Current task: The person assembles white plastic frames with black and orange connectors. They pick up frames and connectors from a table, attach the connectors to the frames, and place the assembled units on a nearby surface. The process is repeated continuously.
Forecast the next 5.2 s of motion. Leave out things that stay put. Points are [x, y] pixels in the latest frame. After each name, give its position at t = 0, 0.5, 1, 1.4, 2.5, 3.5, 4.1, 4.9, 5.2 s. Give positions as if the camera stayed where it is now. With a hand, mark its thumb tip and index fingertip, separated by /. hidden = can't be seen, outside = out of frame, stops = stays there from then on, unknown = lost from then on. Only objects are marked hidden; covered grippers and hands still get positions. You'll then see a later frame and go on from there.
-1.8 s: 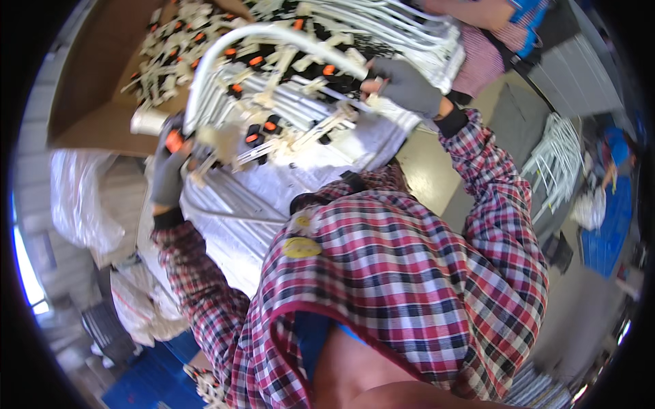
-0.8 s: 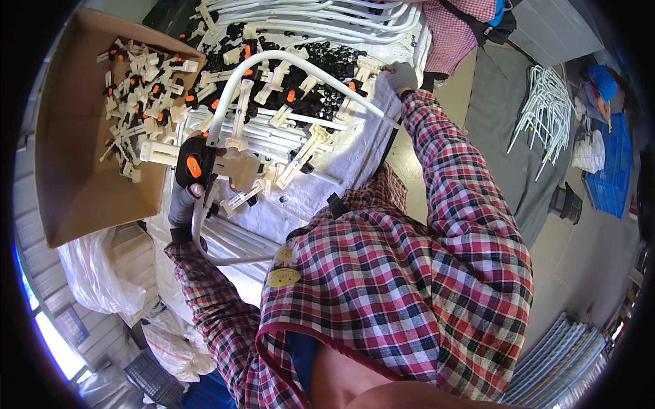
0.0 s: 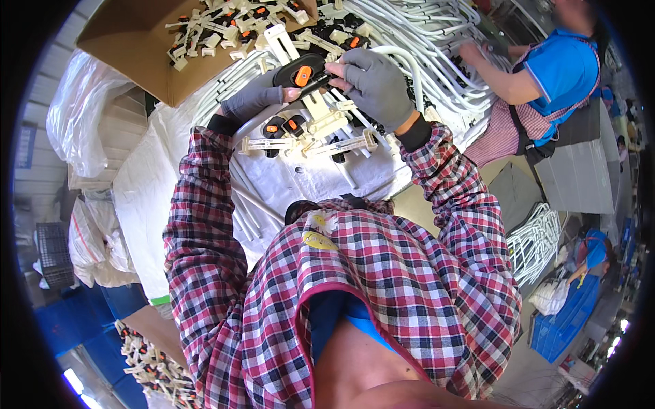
white U-shaped tube frame: [315, 84] [310, 86] [301, 82] [144, 130] [147, 184] stops
black, orange and cream connector: [302, 75] [304, 73] [306, 66] [245, 98] [147, 177] stops
white U-shaped tube frame: hidden hidden hidden hidden [173, 84] [234, 86] [159, 140] [159, 135] [163, 143]
left hand: [302, 92]/[310, 75] [299, 94]/[309, 75] [247, 152]/[220, 136] [192, 181]/[186, 175] [177, 210]/[180, 213] [223, 99]/[219, 105] [157, 165]/[160, 170] [165, 159]/[165, 157] [171, 157]/[172, 153]
right hand: [336, 83]/[334, 71] [323, 76]/[334, 68] [415, 144]/[416, 153] [259, 202]/[245, 182] [326, 143]/[338, 119] [419, 115]/[422, 116] [405, 129]/[397, 129] [400, 153]/[388, 155] [392, 177]/[381, 181]

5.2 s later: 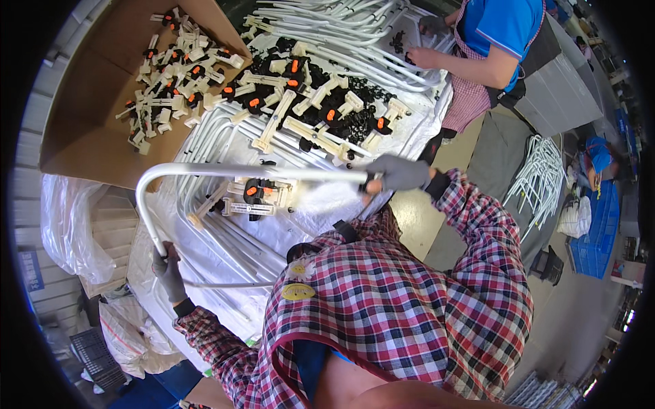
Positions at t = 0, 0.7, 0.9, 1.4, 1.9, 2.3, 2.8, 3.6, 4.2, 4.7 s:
white U-shaped tube frame: [158, 241] [208, 171] [174, 202] [157, 240] [166, 225] [213, 194] [250, 174] [153, 262] [159, 251] [227, 191]
black, orange and cream connector: [382, 123] [382, 123] [384, 124] [360, 136] [346, 143] [315, 100] [240, 181] [152, 274] [152, 258] [214, 188]
left hand: [171, 246]/[171, 242] [210, 178]/[205, 160] [179, 209]/[172, 198] [162, 247]/[162, 240] [171, 230]/[158, 212] [221, 196]/[200, 169] [246, 201]/[241, 162] [160, 269]/[151, 257] [157, 254]/[152, 242] [222, 214]/[227, 166]
right hand: [371, 194]/[363, 199] [354, 61]/[349, 51] [391, 121]/[383, 116] [355, 161]/[353, 150] [342, 157]/[343, 139] [299, 103]/[297, 89] [298, 82]/[287, 75] [368, 123]/[369, 115] [346, 156]/[336, 152] [247, 161]/[257, 153]

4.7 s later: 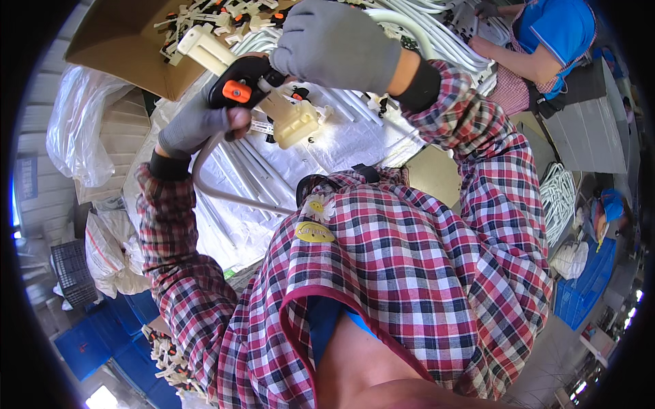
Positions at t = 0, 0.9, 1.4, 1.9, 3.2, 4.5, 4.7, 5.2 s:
white U-shaped tube frame: [256, 92] [305, 87] [294, 76] [310, 76] [86, 182] [146, 169] stops
black, orange and cream connector: [241, 87] [277, 100] [281, 69] [303, 60] hidden [143, 172] stops
white U-shaped tube frame: hidden hidden hidden hidden hidden hidden [238, 66] [222, 65]
left hand: [242, 115]/[261, 70] [298, 136]/[310, 58] [272, 90]/[294, 52] [290, 82]/[310, 60] [212, 169]/[182, 158] [214, 168]/[201, 168] [231, 151]/[219, 151] [215, 162]/[218, 171]
right hand: [290, 63]/[305, 57] [414, 93]/[419, 89] [361, 88]/[360, 76] [328, 71]/[317, 47] [259, 198]/[244, 182] [363, 98]/[371, 88] [352, 92]/[364, 91] [348, 97]/[357, 82]

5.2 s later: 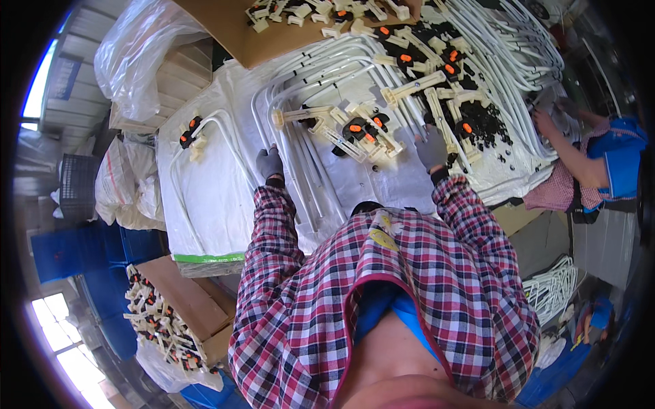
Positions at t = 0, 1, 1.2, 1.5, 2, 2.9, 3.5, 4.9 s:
white U-shaped tube frame: [312, 61] hidden outside outside [309, 34] [244, 108] [250, 97] [251, 103]
black, orange and cream connector: [467, 129] [467, 129] [467, 129] [467, 129] [467, 129] [467, 129] [467, 129] [451, 125]
left hand: [272, 147]/[270, 155] [206, 107]/[199, 98] [184, 162]/[196, 147] [227, 167]/[243, 160] [261, 130]/[249, 105] [239, 131]/[241, 139] [247, 117]/[252, 122] [251, 114]/[254, 111]
right hand: [414, 136]/[426, 126] [417, 143]/[426, 129] [453, 177]/[470, 165] [467, 164]/[472, 166] [499, 154]/[480, 160] [478, 137]/[483, 134] [468, 157]/[474, 149] [455, 138]/[462, 133]

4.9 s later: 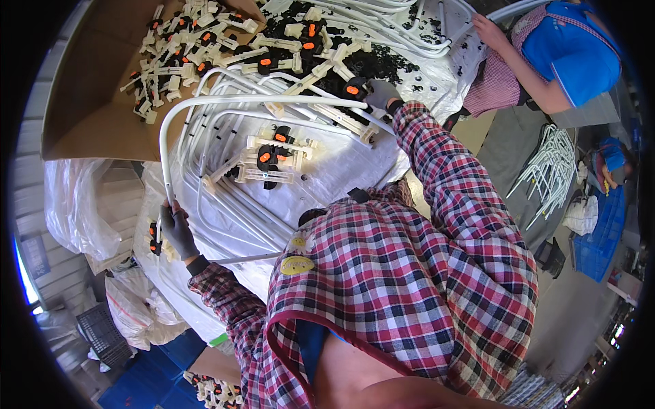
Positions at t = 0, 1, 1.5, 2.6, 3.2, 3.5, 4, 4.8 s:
white U-shaped tube frame: [170, 194] [231, 134] [216, 129] [164, 196] [161, 210] [230, 126] [302, 94] [279, 108]
black, orange and cream connector: [354, 90] [308, 29] [205, 144] [160, 211] [159, 223] [210, 136] [286, 102] [262, 116]
left hand: [174, 203]/[176, 198] [238, 147]/[216, 119] [210, 153]/[206, 136] [169, 207]/[163, 193] [167, 224]/[163, 209] [217, 153]/[220, 128] [291, 132]/[287, 88] [270, 143]/[273, 98]
right hand: [365, 99]/[370, 90] [299, 63]/[294, 49] [381, 65]/[378, 57] [381, 120]/[370, 113] [368, 132]/[354, 134] [272, 86]/[274, 66] [344, 90]/[343, 69] [375, 116]/[376, 109]

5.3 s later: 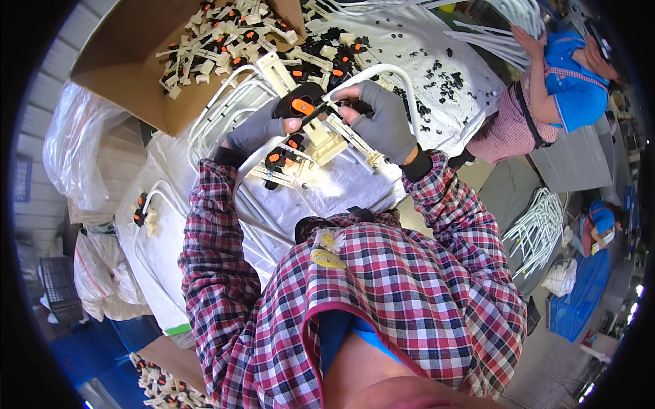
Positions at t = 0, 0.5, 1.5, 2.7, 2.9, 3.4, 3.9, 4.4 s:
white U-shaped tube frame: [312, 112] [311, 111] [303, 119] [156, 195] [146, 198] [146, 198] [146, 198] hidden
black, orange and cream connector: [302, 104] [302, 100] [297, 111] [148, 198] [140, 198] [140, 198] hidden hidden
white U-shaped tube frame: hidden hidden hidden [206, 161] [206, 161] [215, 135] [179, 102] [194, 128]
left hand: [304, 123]/[320, 100] [294, 114]/[317, 98] [291, 150]/[294, 98] [208, 231]/[197, 228] [208, 238]/[195, 231] [203, 218]/[204, 224] [160, 190]/[142, 170] [198, 143]/[200, 134]
right hand: [345, 112]/[339, 98] [333, 103]/[327, 87] [338, 103]/[349, 77] [356, 183]/[354, 180] [366, 185]/[367, 182] [341, 160]/[346, 140] [370, 122]/[370, 125] [392, 120]/[397, 115]

